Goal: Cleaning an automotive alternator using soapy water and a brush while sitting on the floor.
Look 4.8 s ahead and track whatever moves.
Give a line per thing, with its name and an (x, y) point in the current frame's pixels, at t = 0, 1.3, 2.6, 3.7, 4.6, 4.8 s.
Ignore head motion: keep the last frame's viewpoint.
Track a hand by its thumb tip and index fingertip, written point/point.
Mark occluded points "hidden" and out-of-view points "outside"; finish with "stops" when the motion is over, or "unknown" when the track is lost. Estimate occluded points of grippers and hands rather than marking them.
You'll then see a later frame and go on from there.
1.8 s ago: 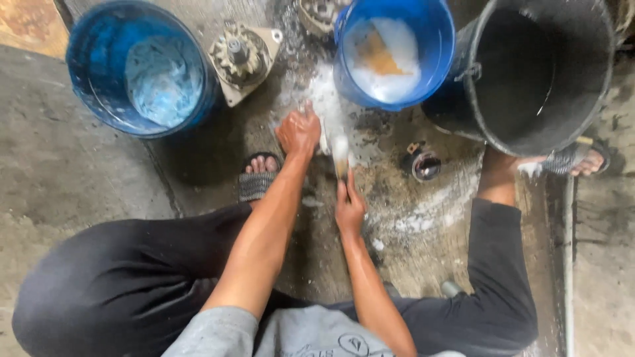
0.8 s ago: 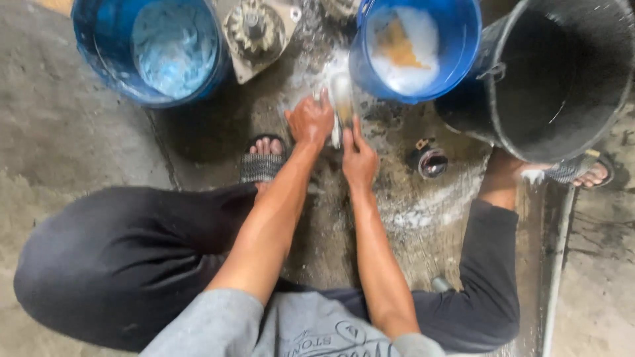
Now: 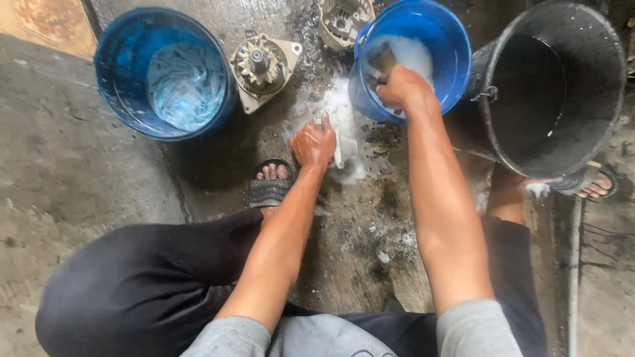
wooden-handled scrub brush: (385, 63) (348, 180) (348, 160) (353, 182) (344, 126) (354, 159)
left hand: (325, 114)/(321, 130) (325, 116)/(319, 129) (326, 117)/(320, 131) (323, 113)/(317, 130) (318, 107)/(316, 123) (316, 109)/(307, 111)
right hand: (383, 92)/(385, 95) (348, 189)/(357, 177) (353, 175)/(355, 165) (352, 194)/(361, 182) (352, 147)/(360, 132) (356, 172)/(364, 157)

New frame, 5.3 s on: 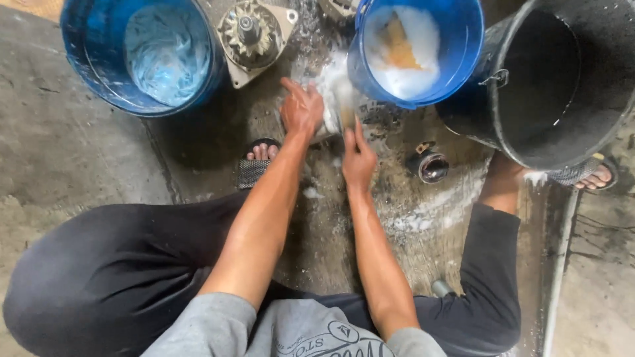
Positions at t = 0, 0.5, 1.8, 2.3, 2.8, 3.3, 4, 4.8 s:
wooden-handled scrub brush: (347, 114) (357, 115) (359, 144) (355, 111) (354, 120) (353, 151) (356, 129) (357, 130)
small soapy metal alternator housing: (314, 115) (314, 116) (319, 117) (321, 122) (319, 116) (320, 117) (328, 127) (328, 130)
left hand: (312, 86)/(285, 81) (309, 89)/(285, 82) (316, 86)/(301, 83) (321, 89)/(307, 85) (319, 87)/(309, 85) (318, 90)/(314, 90) (329, 100)/(323, 94) (332, 104)/(326, 97)
right hand: (350, 135)/(358, 122) (362, 135)/(364, 130) (362, 152)/(369, 141) (358, 130)/(362, 123) (361, 143)/(364, 135) (356, 161)/(364, 151) (356, 153)/(362, 143) (360, 149)/(353, 148)

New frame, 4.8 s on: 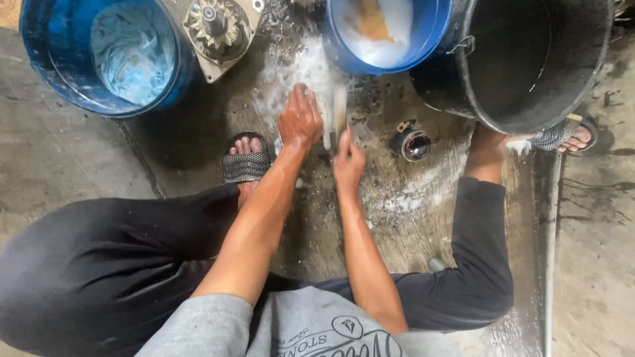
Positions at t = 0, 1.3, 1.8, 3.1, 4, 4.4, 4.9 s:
wooden-handled scrub brush: (340, 117) (342, 120) (335, 108) (331, 159) (332, 134) (305, 100) (396, 59)
small soapy metal alternator housing: (311, 120) (314, 133) (313, 130) (299, 130) (296, 125) (298, 125) (304, 119)
left hand: (311, 93)/(306, 87) (318, 114)/(313, 103) (320, 119)/(312, 105) (304, 115)/(298, 105) (298, 120)/(297, 104) (300, 120)/(300, 105) (306, 117)/(308, 108)
right hand: (345, 135)/(338, 136) (348, 134)/(344, 134) (343, 122)/(339, 123) (338, 176)/(341, 161) (340, 152)/(341, 138) (320, 119)/(320, 106) (405, 91)/(405, 73)

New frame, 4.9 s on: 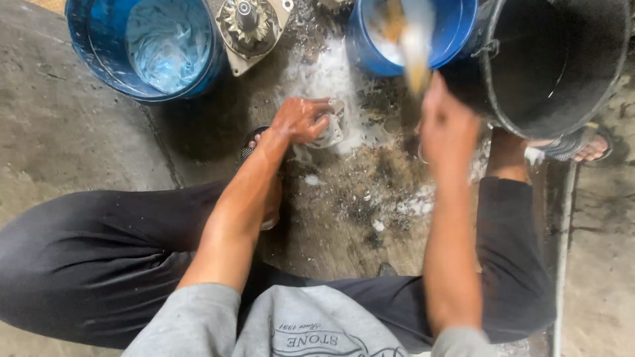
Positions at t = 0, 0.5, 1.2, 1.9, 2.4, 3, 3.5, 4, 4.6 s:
wooden-handled scrub brush: (418, 67) (401, 45) (350, 149) (346, 127) (353, 170) (382, 187) (368, 173) (358, 159) (359, 110)
small soapy metal alternator housing: (322, 124) (329, 130) (327, 136) (327, 132) (326, 131) (330, 135) (339, 138) stops
left hand: (325, 122)/(328, 113) (341, 127)/(321, 100) (333, 125)/(331, 105) (332, 124)/(331, 104) (333, 123)/(334, 99) (343, 123)/(331, 103) (359, 129)/(352, 119) (342, 123)/(343, 118) (344, 122)/(342, 119)
right hand: (425, 99)/(427, 82) (411, 59)/(412, 52) (354, 166)/(356, 151) (354, 149)/(354, 134) (360, 179)/(359, 165) (385, 205)/(389, 190) (371, 194)/(374, 181) (356, 174)/(361, 163) (360, 137)/(366, 127)

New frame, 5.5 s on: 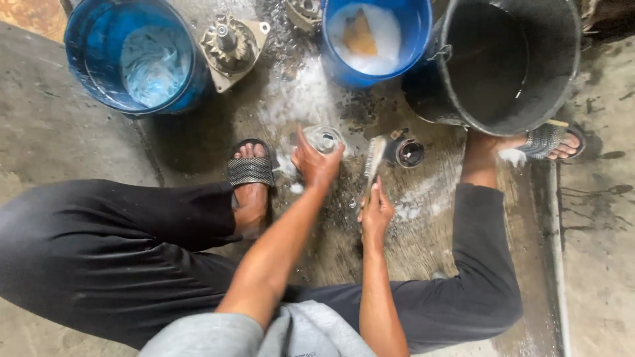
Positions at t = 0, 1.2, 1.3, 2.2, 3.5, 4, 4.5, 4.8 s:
wooden-handled scrub brush: (373, 167) (334, 171) (334, 144) (358, 25) (334, 150) (334, 162) (333, 133) (335, 164)
small soapy metal alternator housing: (322, 145) (312, 133) (310, 134) (316, 131) (309, 131) stops
left hand: (339, 147)/(301, 126) (320, 130)/(316, 112) (322, 132)/(317, 114) (337, 128)/(325, 108) (321, 127)/(318, 112) stops
right hand: (377, 185)/(379, 179) (333, 180)/(342, 171) (329, 165)/(337, 156) (357, 43)/(366, 40) (331, 165)/(339, 155) (338, 174)/(344, 164) (336, 154)/(340, 147) (340, 175)/(344, 164)

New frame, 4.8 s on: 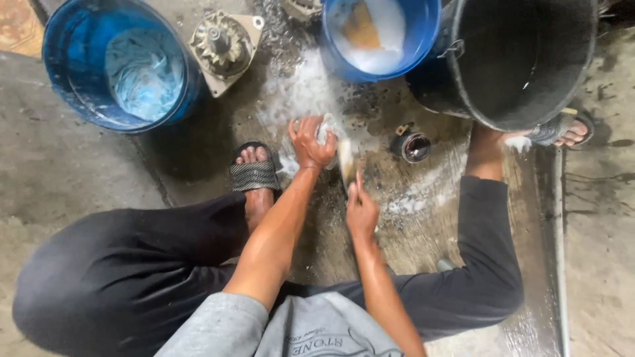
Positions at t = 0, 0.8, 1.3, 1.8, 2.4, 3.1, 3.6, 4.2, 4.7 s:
wooden-handled scrub brush: (347, 169) (346, 176) (346, 131) (348, 165) (395, 20) (382, 140) (345, 145) (340, 154) (333, 141)
small soapy metal alternator housing: (319, 138) (322, 138) (321, 134) (320, 134) (324, 135) (314, 134) (320, 138) (305, 124) (308, 117)
left hand: (332, 131)/(327, 118) (328, 124)/(328, 116) (337, 126)/(325, 114) (334, 126)/(324, 113) (333, 160)/(330, 116) (319, 151)/(326, 134) (322, 157)/(326, 122) (304, 136)/(295, 100) (307, 120)/(298, 95)
right hand: (354, 181)/(356, 168) (354, 192)/(347, 188) (347, 161)/(354, 144) (347, 183)/(353, 165) (410, 37)/(418, 29) (366, 163)/(374, 167) (323, 159)/(338, 158) (346, 175)/(349, 156) (338, 157)/(341, 142)

